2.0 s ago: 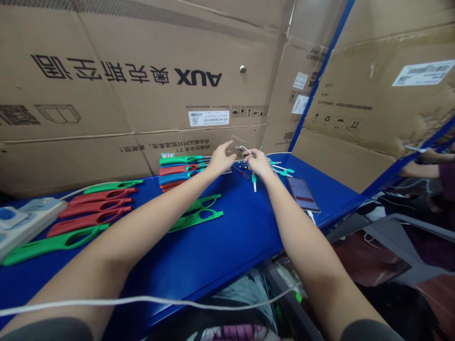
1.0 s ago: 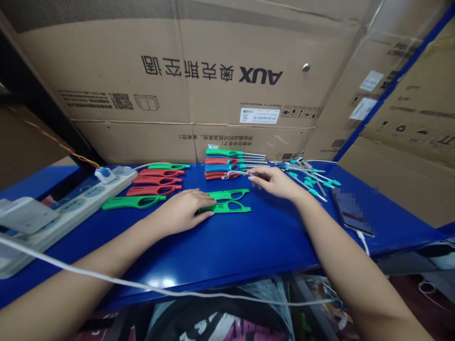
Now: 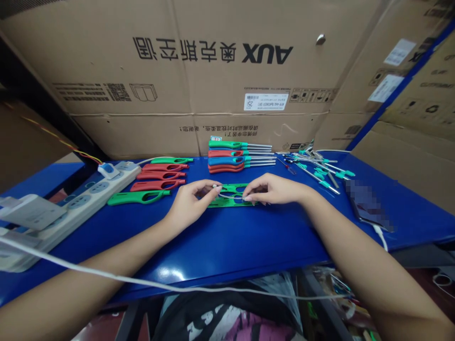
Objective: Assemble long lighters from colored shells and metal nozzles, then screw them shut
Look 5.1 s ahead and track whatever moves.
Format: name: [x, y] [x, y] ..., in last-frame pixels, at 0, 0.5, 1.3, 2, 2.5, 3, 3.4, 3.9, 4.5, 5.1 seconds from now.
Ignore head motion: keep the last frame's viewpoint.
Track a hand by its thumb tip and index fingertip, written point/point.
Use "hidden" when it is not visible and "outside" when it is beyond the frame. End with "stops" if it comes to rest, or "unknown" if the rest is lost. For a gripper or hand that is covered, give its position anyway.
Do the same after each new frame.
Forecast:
metal nozzle with teal collar and wires: [249, 198] [258, 199] [259, 203] [266, 203] [269, 203] [266, 203] [265, 203] [263, 204] [263, 203] [255, 203]
left hand: [223, 189]/[221, 188] [228, 196]/[225, 192] [228, 200]/[230, 197] [226, 205]/[230, 199] [227, 205]/[230, 199] [227, 205]/[230, 199] [228, 206]/[231, 200] [226, 206]/[231, 201] stops
right hand: [246, 201]/[244, 202] [254, 203]/[255, 199] [255, 204]/[257, 201] [253, 202]/[260, 202] [254, 203]/[264, 202] [256, 203]/[260, 204] [255, 202]/[261, 202] [258, 206]/[263, 204] [260, 206]/[263, 204] [245, 205]/[242, 203]

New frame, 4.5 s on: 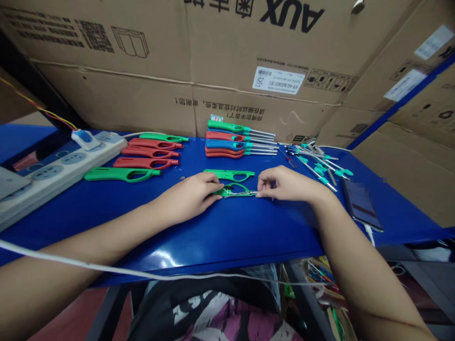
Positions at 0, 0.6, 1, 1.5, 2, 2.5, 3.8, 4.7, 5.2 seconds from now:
metal nozzle with teal collar and wires: [260, 194] [254, 194] [251, 194] [251, 193] [253, 194] stops
left hand: [221, 196]/[225, 191] [220, 197]/[225, 192] [222, 198]/[224, 198] [219, 199]/[225, 194] [219, 202]/[234, 199] [220, 202]/[230, 200] [216, 203]/[228, 201] stops
right hand: [257, 197]/[260, 196] [242, 195]/[239, 192] [236, 194]/[236, 194] [238, 196]/[237, 193] [245, 200]/[241, 195] [242, 199]/[247, 198] [243, 202]/[236, 199] [244, 203]/[239, 201] [242, 205]/[235, 202]

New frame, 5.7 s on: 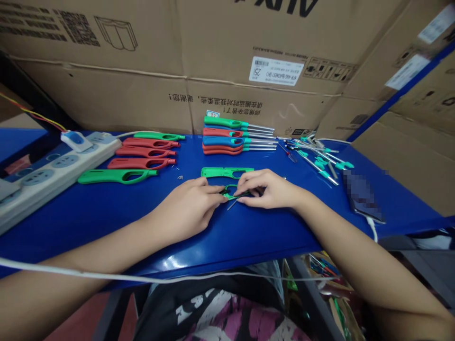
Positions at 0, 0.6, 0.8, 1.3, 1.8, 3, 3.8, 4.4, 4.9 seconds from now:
metal nozzle with teal collar and wires: [256, 191] [267, 192] [267, 192] [267, 192] [267, 192] [267, 192] hidden hidden hidden
small teal plastic trigger: hidden hidden hidden hidden [288, 149] [271, 163] [236, 192] [234, 193] [231, 193]
right hand: [240, 201]/[234, 200] [272, 152]/[267, 148] [310, 156]/[310, 151] [316, 166]/[319, 159] [284, 151]/[284, 149] [273, 166]/[277, 168] [244, 193]/[245, 194] [243, 193]/[243, 195] [239, 192]/[240, 196]

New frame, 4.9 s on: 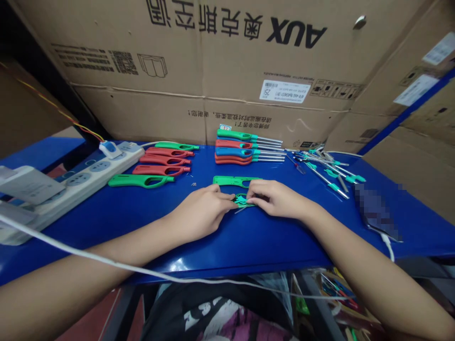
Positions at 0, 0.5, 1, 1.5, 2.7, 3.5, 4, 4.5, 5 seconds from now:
left hand: [227, 208]/[239, 211] [227, 208]/[238, 212] [226, 207]/[239, 210] [222, 209]/[238, 213] [229, 213]/[244, 205] [222, 210]/[241, 202] [228, 205]/[231, 201] [228, 204]/[234, 196] [231, 206]/[237, 193]
right hand: [248, 201]/[249, 204] [249, 200]/[252, 203] [249, 201]/[251, 205] [248, 203]/[250, 208] [262, 206]/[254, 205] [252, 205]/[255, 205] [254, 201]/[253, 202] [254, 206]/[253, 202] [248, 202]/[251, 200]

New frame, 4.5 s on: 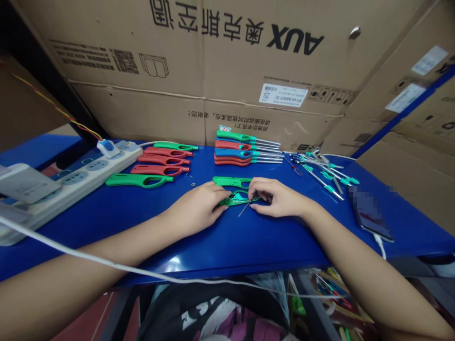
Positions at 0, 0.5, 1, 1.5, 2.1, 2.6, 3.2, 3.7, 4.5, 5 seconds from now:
metal nozzle with teal collar and wires: [257, 199] [257, 198] [273, 195] [273, 195] [273, 195] [273, 195] [286, 194] [279, 195] stops
small white valve piece: hidden hidden hidden hidden [314, 153] [289, 161] [232, 180] [228, 175] [224, 177] [223, 177]
left hand: [227, 205]/[233, 196] [230, 206]/[236, 194] [230, 207]/[233, 190] [226, 202]/[229, 194] [227, 200]/[232, 195] [232, 202]/[234, 189] [238, 185]/[234, 183] [236, 182]/[229, 180] [231, 179]/[220, 181] [229, 177]/[222, 186]
right hand: [253, 207]/[251, 202] [247, 203]/[250, 200] [278, 167]/[274, 159] [321, 173]/[326, 166] [307, 155]/[309, 153] unknown

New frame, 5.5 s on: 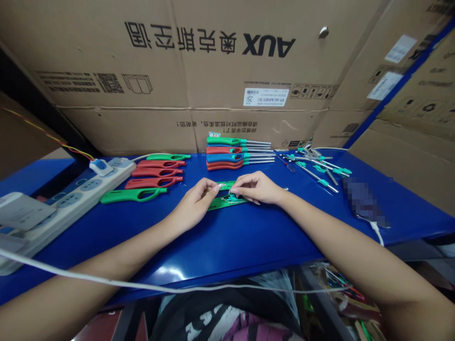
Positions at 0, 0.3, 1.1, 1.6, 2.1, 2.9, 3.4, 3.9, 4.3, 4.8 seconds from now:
small white valve piece: [219, 186] [223, 189] [223, 186] [224, 188] [225, 189] stops
left hand: [220, 188]/[218, 191] [224, 191]/[223, 192] [223, 190]/[221, 190] [226, 190]/[223, 190] [228, 191]/[225, 190] stops

